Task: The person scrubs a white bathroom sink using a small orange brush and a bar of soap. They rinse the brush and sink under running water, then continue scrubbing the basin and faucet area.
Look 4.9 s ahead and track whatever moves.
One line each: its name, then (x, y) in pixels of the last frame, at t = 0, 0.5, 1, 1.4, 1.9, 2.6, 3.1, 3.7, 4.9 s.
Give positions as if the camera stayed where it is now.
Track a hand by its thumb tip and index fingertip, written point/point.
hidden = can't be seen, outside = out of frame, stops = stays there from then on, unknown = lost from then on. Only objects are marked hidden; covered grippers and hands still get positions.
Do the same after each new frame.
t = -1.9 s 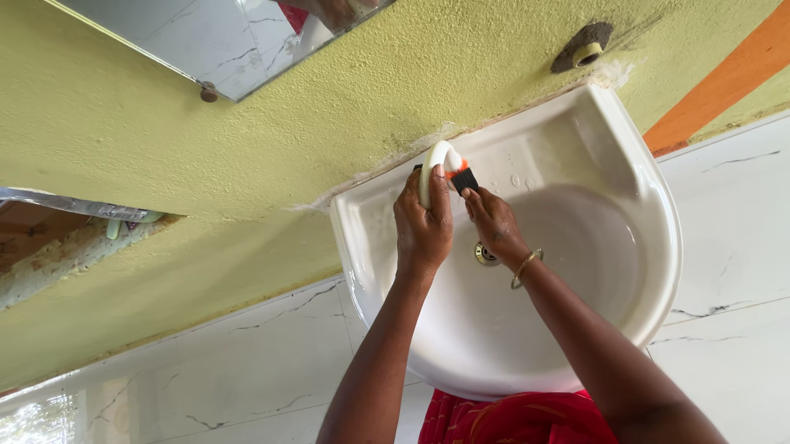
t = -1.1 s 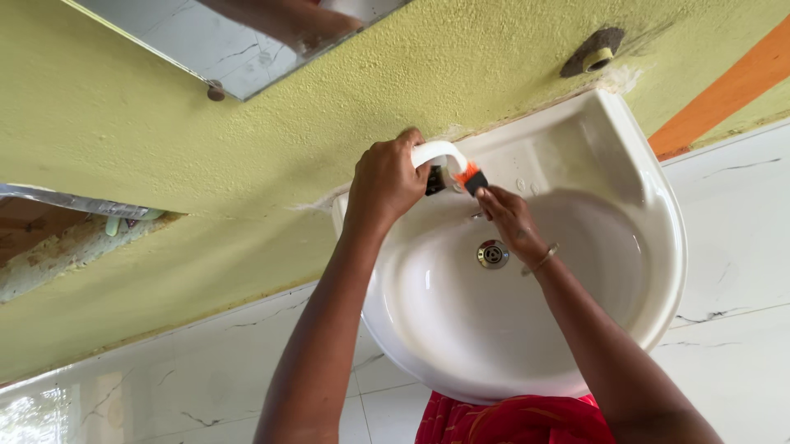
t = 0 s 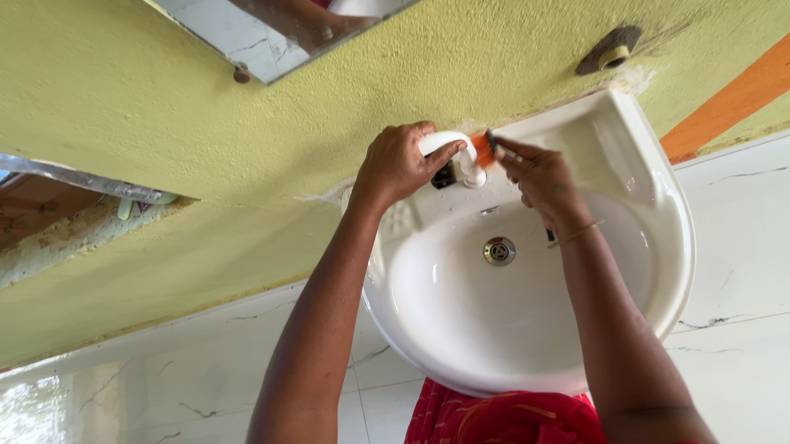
orange-bristled brush with black handle: (488, 149) (488, 158) (488, 152) (490, 156) (492, 160) (492, 150) (489, 161) (492, 163) (493, 184)
right hand: (501, 156)/(496, 145) (496, 162)/(493, 152) (494, 163)/(491, 146) (493, 171)/(500, 150) (494, 169)/(496, 158) (493, 154)/(494, 140) (491, 175)/(495, 156) (494, 173)/(495, 156) (500, 192)/(501, 174)

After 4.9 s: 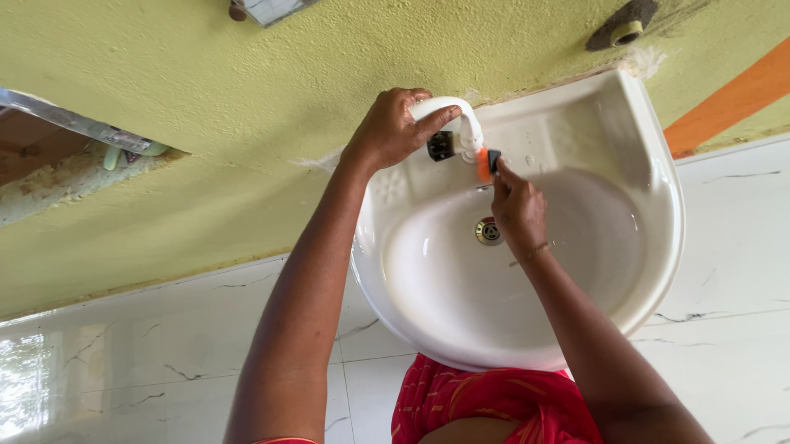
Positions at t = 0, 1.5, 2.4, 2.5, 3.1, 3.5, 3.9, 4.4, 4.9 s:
orange-bristled brush with black handle: (491, 165) (497, 175) (449, 137) (462, 131) (481, 153) (447, 173) (432, 121) (469, 122) (460, 120)
white curved swivel faucet spout: (433, 105) (459, 114) (518, 96) stops
left hand: (455, 115)/(438, 116) (465, 118)/(449, 106) (422, 176)/(415, 144) (422, 176)/(418, 145) (427, 180)/(429, 155) (444, 187)/(453, 188) (412, 139)/(419, 119) (449, 118)/(450, 127) (436, 119)/(444, 122)
right hand: (497, 173)/(500, 156) (505, 191)/(512, 171) (463, 159)/(466, 162) (468, 154)/(474, 163) (481, 166)/(482, 187) (436, 213)/(443, 193) (555, 273)/(579, 251) (590, 284)/(623, 263) (596, 278)/(614, 275)

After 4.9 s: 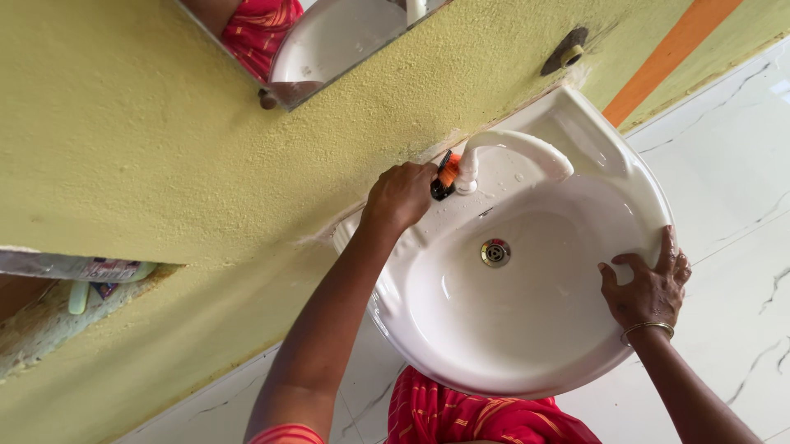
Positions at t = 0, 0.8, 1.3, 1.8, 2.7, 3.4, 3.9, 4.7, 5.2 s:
orange-bristled brush with black handle: (447, 169) (454, 159) (453, 162) (452, 168) (477, 140) (459, 167) (460, 159) (458, 160) (457, 165)
left hand: (425, 173)/(431, 174) (435, 165)/(439, 165) (437, 170)/(441, 171) (443, 184)/(442, 167) (465, 179)/(457, 137) (456, 187)/(445, 150) stops

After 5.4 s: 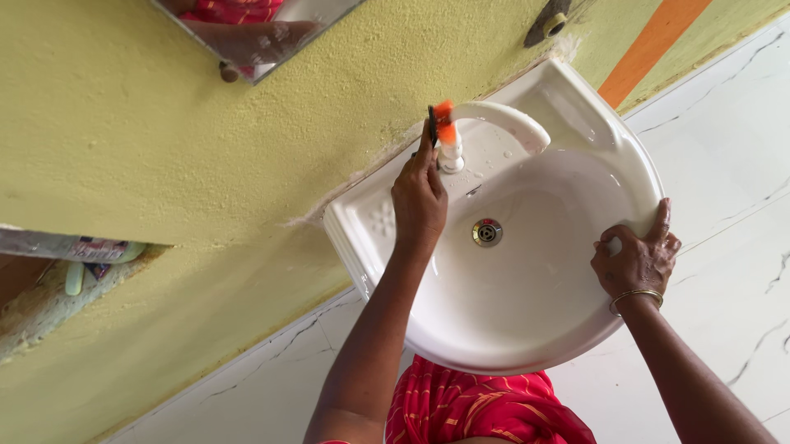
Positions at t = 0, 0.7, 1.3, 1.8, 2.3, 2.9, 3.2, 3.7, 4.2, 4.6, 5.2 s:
orange-bristled brush with black handle: (441, 126) (457, 119) (507, 119) (469, 114) (496, 121) (434, 138) (437, 144) (413, 133) (433, 144) (434, 139) (421, 135)
left hand: (432, 161)/(426, 124) (448, 160)/(441, 122) (476, 165)/(478, 108) (469, 161)/(463, 107) (476, 171)/(480, 111) (427, 162)/(425, 134) (429, 167)/(425, 137) (406, 164)/(403, 135) (419, 152)/(419, 159) (421, 149)/(421, 155) (403, 158)/(406, 142)

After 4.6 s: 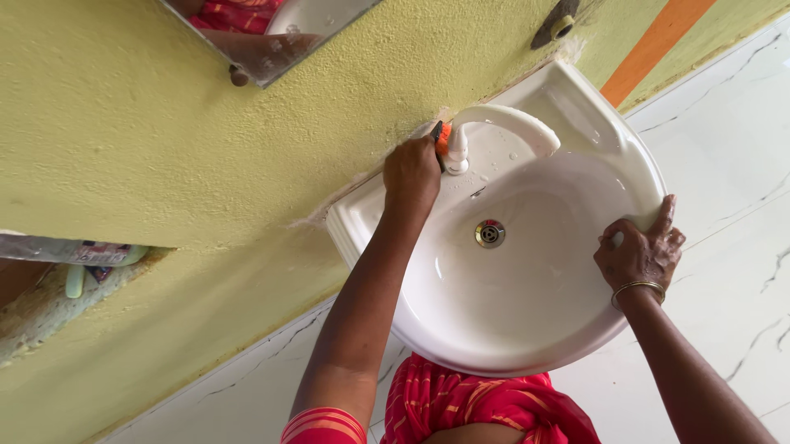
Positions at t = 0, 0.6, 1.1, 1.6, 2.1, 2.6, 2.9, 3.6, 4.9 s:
orange-bristled brush with black handle: (441, 139) (427, 136) (442, 138) (392, 215) (398, 196) (408, 179) (404, 184) (422, 184) (435, 184)
left hand: (427, 149)/(427, 156) (408, 158)/(411, 142) (435, 162)/(431, 149) (377, 228)/(371, 215) (386, 221)/(383, 211) (404, 200)/(396, 204) (390, 225)/(389, 202) (416, 220)/(417, 182) (436, 205)/(449, 212)

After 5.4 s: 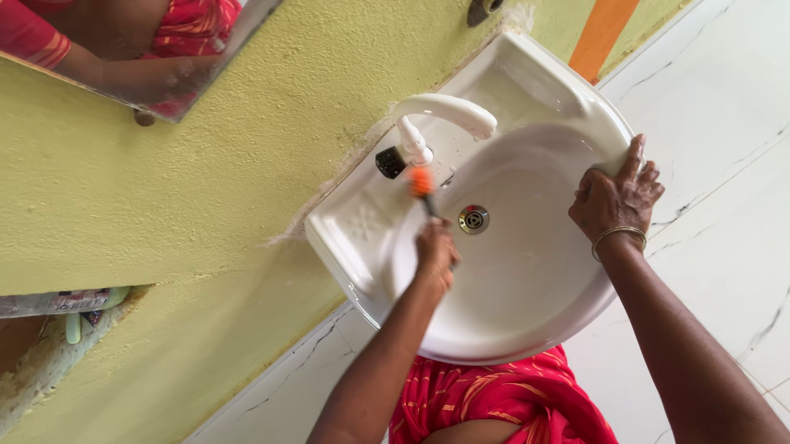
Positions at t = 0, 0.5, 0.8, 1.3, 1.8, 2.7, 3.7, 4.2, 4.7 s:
orange-bristled brush with black handle: (422, 186) (514, 199) (493, 158) (464, 143) (423, 179) (442, 161) (460, 143) (467, 134) (468, 136)
left hand: (434, 218)/(451, 222) (495, 240)/(497, 238) (449, 237)/(440, 225) (416, 223)/(382, 188) (422, 207)/(385, 171) stops
right hand: (585, 199)/(584, 193) (500, 219)/(496, 219) (498, 166)/(497, 188) (461, 157)/(463, 179) (438, 180)/(440, 198) (454, 168)/(455, 187) (457, 157)/(460, 179) (466, 149)/(466, 167) (463, 155)/(465, 173)

